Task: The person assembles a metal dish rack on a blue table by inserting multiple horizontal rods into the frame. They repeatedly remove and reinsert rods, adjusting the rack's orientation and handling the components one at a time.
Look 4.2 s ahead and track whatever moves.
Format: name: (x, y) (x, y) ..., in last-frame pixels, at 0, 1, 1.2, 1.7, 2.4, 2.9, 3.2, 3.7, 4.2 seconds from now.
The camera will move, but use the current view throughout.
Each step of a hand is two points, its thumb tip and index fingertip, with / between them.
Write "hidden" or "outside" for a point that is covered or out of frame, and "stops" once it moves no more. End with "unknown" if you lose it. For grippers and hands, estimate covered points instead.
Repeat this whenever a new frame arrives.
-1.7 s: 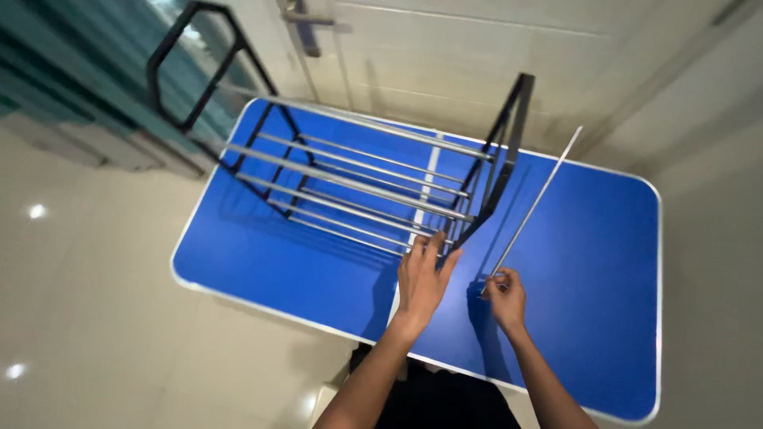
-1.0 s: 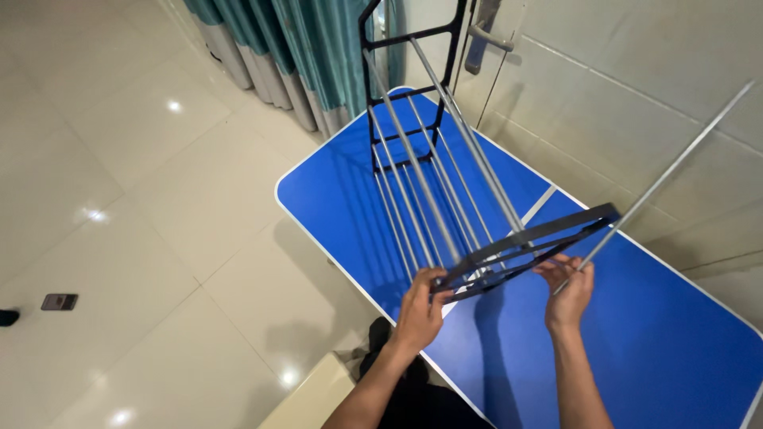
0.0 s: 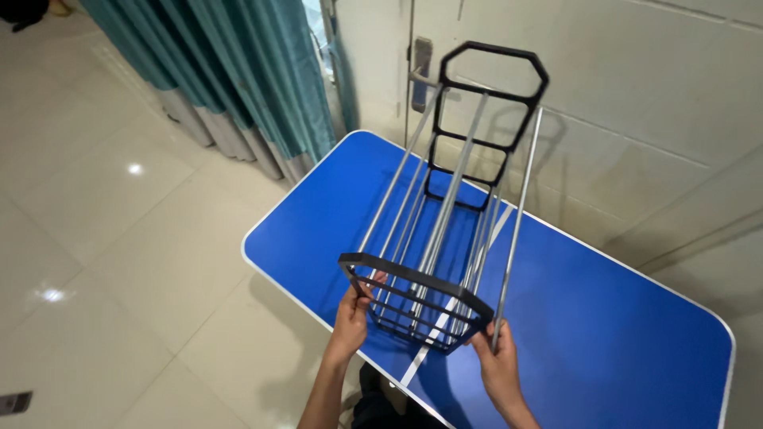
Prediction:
black-framed metal rack: (444, 214) (513, 236) (514, 236) (504, 230) (456, 232) (450, 234) (450, 238) (451, 240) (431, 243)
silver metal rod: (520, 220) (456, 230) (426, 207) (428, 203) (423, 308) (412, 288) (428, 272) (449, 254) (433, 265)
left hand: (367, 293)/(370, 298) (380, 260)/(386, 243) (378, 242)/(367, 224) (403, 307)/(388, 290) (326, 260)/(309, 235) (326, 250)/(309, 232) (318, 236)/(311, 235) (332, 239)/(318, 240) (309, 247)/(273, 241)
right hand: (475, 331)/(478, 331) (433, 363)/(438, 355) (426, 344)/(420, 326) (470, 333)/(458, 325) (504, 370)/(501, 357) (504, 347)/(501, 334) (528, 311)/(521, 299) (562, 273)/(548, 268) (584, 297)/(626, 276)

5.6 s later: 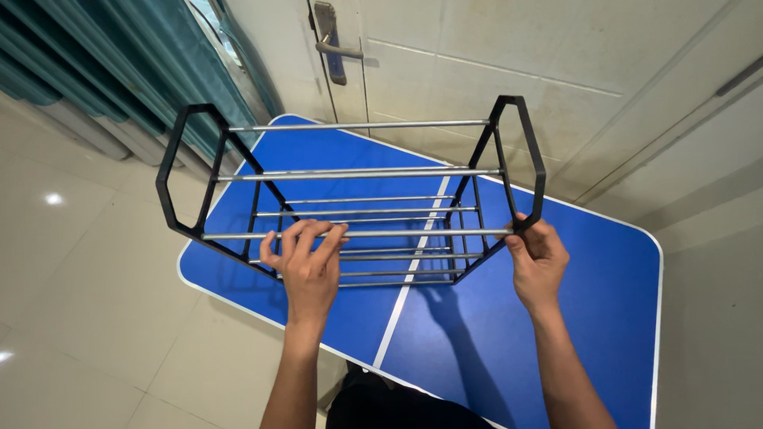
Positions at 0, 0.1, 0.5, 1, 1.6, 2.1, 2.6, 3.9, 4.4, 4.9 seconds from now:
black-framed metal rack: (358, 205) (357, 205) (358, 206) (360, 200) (356, 205) (355, 205) (359, 197) (401, 269) (407, 271) (407, 266)
silver metal rod: (358, 235) (357, 234) (357, 234) (358, 229) (358, 229) (354, 233) (343, 222) hidden hidden hidden
left hand: (340, 235)/(345, 227) (339, 235)/(344, 227) (340, 236)/(341, 227) (358, 230)/(351, 215) (378, 172)/(383, 175) (433, 240)/(429, 227) (364, 240)/(346, 228) (308, 257)/(298, 243) (312, 259)/(313, 252) (312, 250)/(315, 247)
right hand: (508, 234)/(518, 216) (508, 234)/(518, 217) (503, 237)/(511, 222) (547, 225)/(532, 189) (516, 196)/(503, 166) (516, 203)/(505, 173) (501, 228)/(502, 198) (500, 250)/(495, 244) (509, 243)/(502, 236) (509, 243)/(495, 243)

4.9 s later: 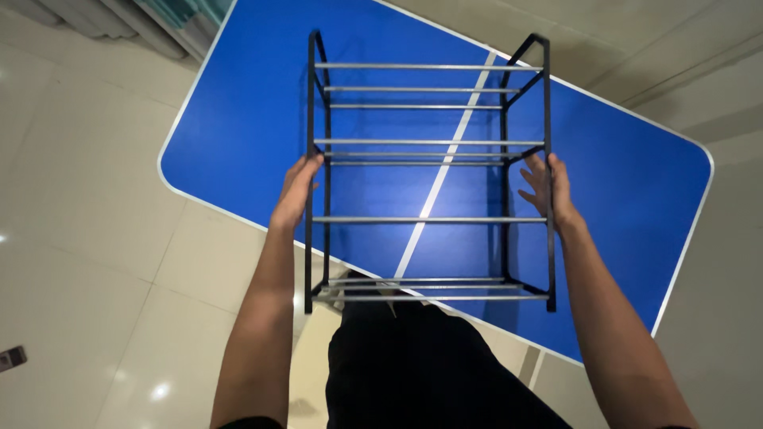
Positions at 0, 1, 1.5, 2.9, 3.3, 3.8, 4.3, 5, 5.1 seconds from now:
black-framed metal rack: (429, 176) (432, 158) (423, 149) (461, 122) (455, 126) (443, 154) (445, 154) (455, 135) (458, 131)
left hand: (318, 156)/(319, 150) (301, 229)/(316, 223) (301, 245)/(315, 235) (315, 231)/(313, 222) (313, 235)/(317, 228) (309, 227)/(317, 222) (309, 214)/(313, 207) (323, 201)/(332, 183) (324, 199)/(334, 181)
right hand: (554, 155)/(529, 151) (551, 223)/(526, 219) (522, 254)/(501, 249) (524, 245)/(524, 237) (543, 238)/(534, 237) (547, 242)/(534, 246) (545, 247)/(549, 239) (321, 224)/(329, 210) (319, 217)/(327, 208)

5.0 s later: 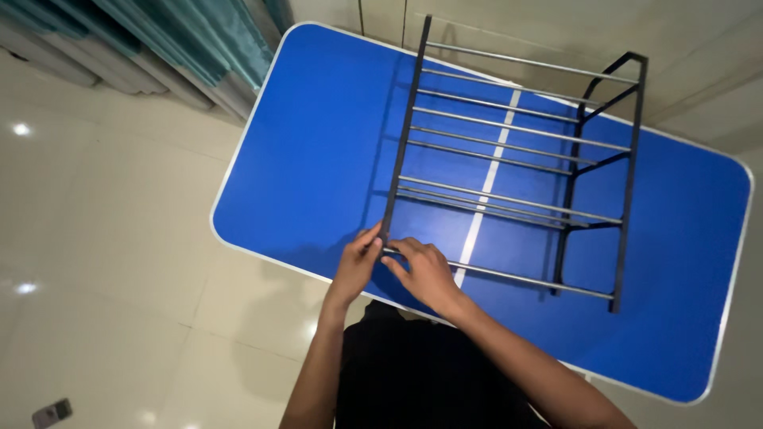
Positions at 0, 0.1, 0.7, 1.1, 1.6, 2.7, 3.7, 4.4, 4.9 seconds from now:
black-framed metal rack: (510, 167) (514, 164) (504, 159) (503, 162) (502, 162) (490, 172) (490, 169) (482, 160) (478, 158)
silver metal rod: (501, 274) (497, 268) (483, 265) (463, 262) (460, 271) (506, 269) (516, 269) (477, 253) (465, 252)
left hand: (380, 239)/(385, 220) (381, 236)/(387, 218) (380, 224)/(386, 208) (365, 210)/(368, 194) (355, 217)/(358, 203) (581, 310)/(599, 294) (592, 300)/(604, 292) (567, 296)/(584, 286) (557, 303)/(564, 298)
right hand: (384, 262)/(389, 247) (380, 255)/(385, 245) (376, 244)/(387, 240) (453, 264)/(462, 243) (579, 324)/(591, 315) (550, 280)/(556, 273) (565, 278)/(565, 271) (550, 275)/(566, 273) (572, 288)/(599, 294)

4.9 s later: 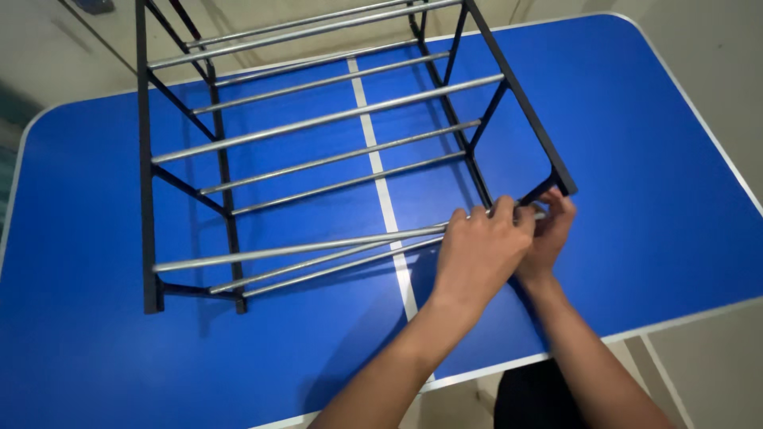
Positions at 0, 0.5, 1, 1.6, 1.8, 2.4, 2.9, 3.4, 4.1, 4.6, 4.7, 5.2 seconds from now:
silver metal rod: (352, 242) (631, 254) outside (642, 181) (647, 189) outside stops
silver metal rod: (364, 248) (364, 248) (364, 248) (364, 248) (364, 248) (364, 222) (361, 224) (362, 229) (363, 231) (357, 233) (357, 233) (356, 258)
left hand: (509, 228)/(513, 216) (726, 221)/outside (632, 164)/(645, 137) (550, 239)/(555, 228) (540, 236)/(544, 227) (536, 179)/(531, 169) (530, 187)/(526, 177) (527, 198)/(516, 187) (520, 203)/(528, 185) (536, 197)/(518, 193) (542, 197)/(521, 193) (453, 224)/(438, 216)
right hand: (521, 206)/(552, 191) (506, 319)/(501, 286) (721, 188)/(731, 163) (603, 181)/(611, 170) (606, 180)/(614, 173) (544, 163)/(532, 141) (539, 173)/(543, 166) (621, 159)/(643, 140) (590, 146)/(591, 123) (634, 169)/(652, 147) (631, 167)/(650, 143) (505, 229)/(506, 230)

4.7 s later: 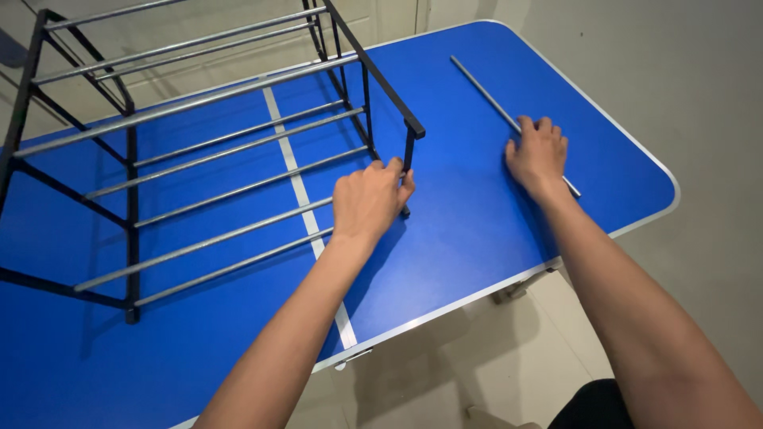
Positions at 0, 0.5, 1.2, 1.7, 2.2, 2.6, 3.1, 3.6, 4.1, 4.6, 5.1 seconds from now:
black-framed metal rack: (215, 141) (215, 141) (215, 141) (251, 163) (241, 153) stops
silver metal rod: (244, 230) (233, 246) (259, 238) (271, 243) (164, 237) (255, 184) (529, 121) (531, 184) (494, 174) (494, 147) (492, 140)
left hand: (411, 173)/(395, 174) (318, 202)/(302, 197) (88, 321)/(62, 307) (93, 316)/(97, 304) (72, 307)/(49, 328) (324, 265)/(313, 244) (521, 262)/(502, 192) (546, 301)/(565, 260) (546, 282)/(552, 244) (555, 247)/(543, 225) (549, 228)/(539, 204)
right hand: (510, 143)/(520, 120) (368, 200)/(365, 200) (207, 266)/(208, 257) (222, 263)/(223, 255) (227, 242)/(210, 230) (253, 189)/(248, 163) (537, 51)/(544, 31) (514, 160)/(520, 150) (486, 140)/(493, 131) (517, 150)/(517, 142) (502, 160)/(505, 150)

